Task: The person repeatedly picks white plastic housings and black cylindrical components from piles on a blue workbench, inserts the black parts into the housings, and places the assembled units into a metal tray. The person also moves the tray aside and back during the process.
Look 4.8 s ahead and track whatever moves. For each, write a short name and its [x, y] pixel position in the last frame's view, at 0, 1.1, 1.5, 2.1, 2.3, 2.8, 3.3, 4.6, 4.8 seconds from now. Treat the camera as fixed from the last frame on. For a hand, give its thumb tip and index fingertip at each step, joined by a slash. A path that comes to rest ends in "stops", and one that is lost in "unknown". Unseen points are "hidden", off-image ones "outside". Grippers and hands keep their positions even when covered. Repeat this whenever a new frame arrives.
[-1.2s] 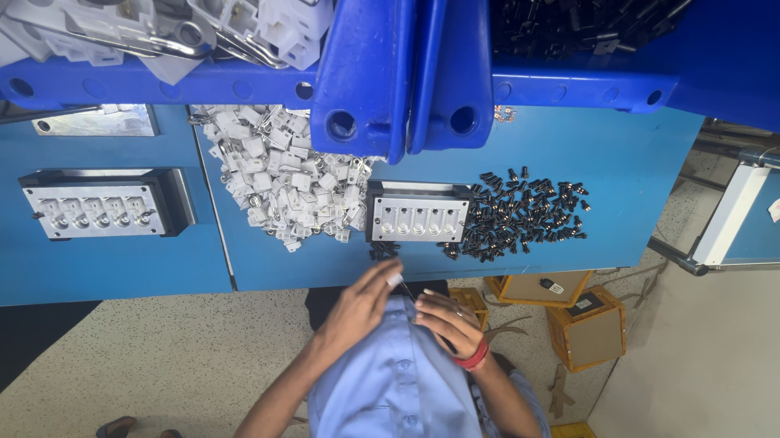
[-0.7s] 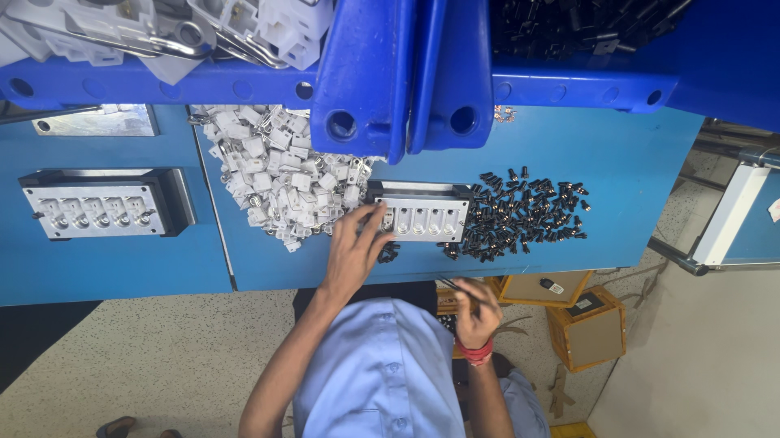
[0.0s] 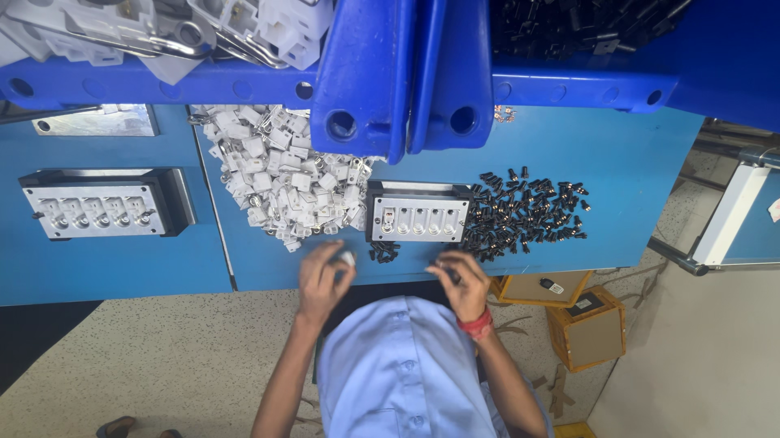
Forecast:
white plastic housing: [347, 258] [399, 286] [408, 221] stops
white plastic housing: hidden hidden hidden [295, 244] [298, 255] [381, 292] [379, 288] [420, 220] [420, 220]
white plastic housing: hidden hidden hidden hidden hidden hidden [309, 237] [314, 252] [331, 292]
left hand: [352, 262]/[343, 264] [399, 296]/[407, 276] [409, 234]/[405, 213] [311, 250]/[295, 252] [308, 261]/[297, 256] [383, 309]/[385, 279] [381, 295]/[387, 276] [319, 263]/[311, 252] [326, 290]/[334, 277]
right hand: [430, 267]/[438, 263] [421, 328]/[418, 317] [435, 318]/[444, 311] [431, 244]/[445, 243] [418, 257]/[424, 250] [393, 302]/[394, 290] [412, 289]/[407, 282] [427, 239]/[438, 219] [458, 262]/[461, 250]

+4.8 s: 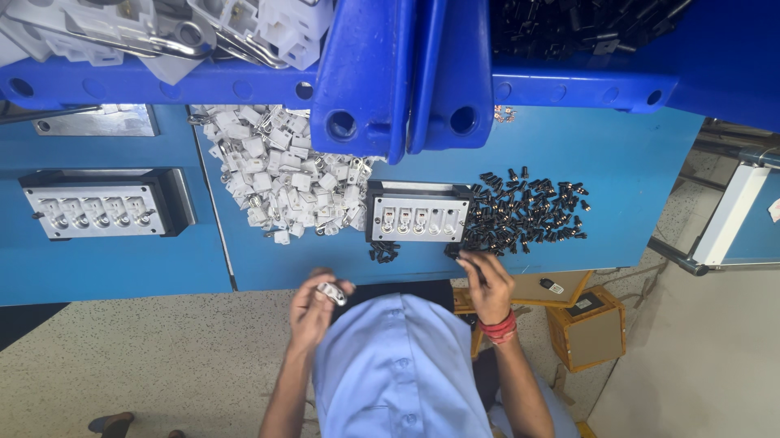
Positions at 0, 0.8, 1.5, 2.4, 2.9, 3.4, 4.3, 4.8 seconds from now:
white plastic housing: [331, 292] [366, 294] [398, 296] [417, 297] [403, 282] [438, 220] stops
white plastic housing: hidden hidden hidden hidden hidden hidden [382, 276] [401, 298]
left hand: [326, 290]/[334, 277] [390, 308]/[401, 285] [399, 302]/[408, 284] [418, 338]/[412, 274] [399, 323]/[392, 256] [328, 257]/[320, 241] [382, 279]/[379, 271] [399, 306]/[407, 286]
right hand: [459, 261]/[462, 250] [398, 303]/[407, 293] [422, 294]/[421, 284] [415, 305]/[425, 284] [411, 288]/[412, 268] [441, 230]/[449, 210] [433, 275]/[441, 270] [403, 301]/[412, 290]

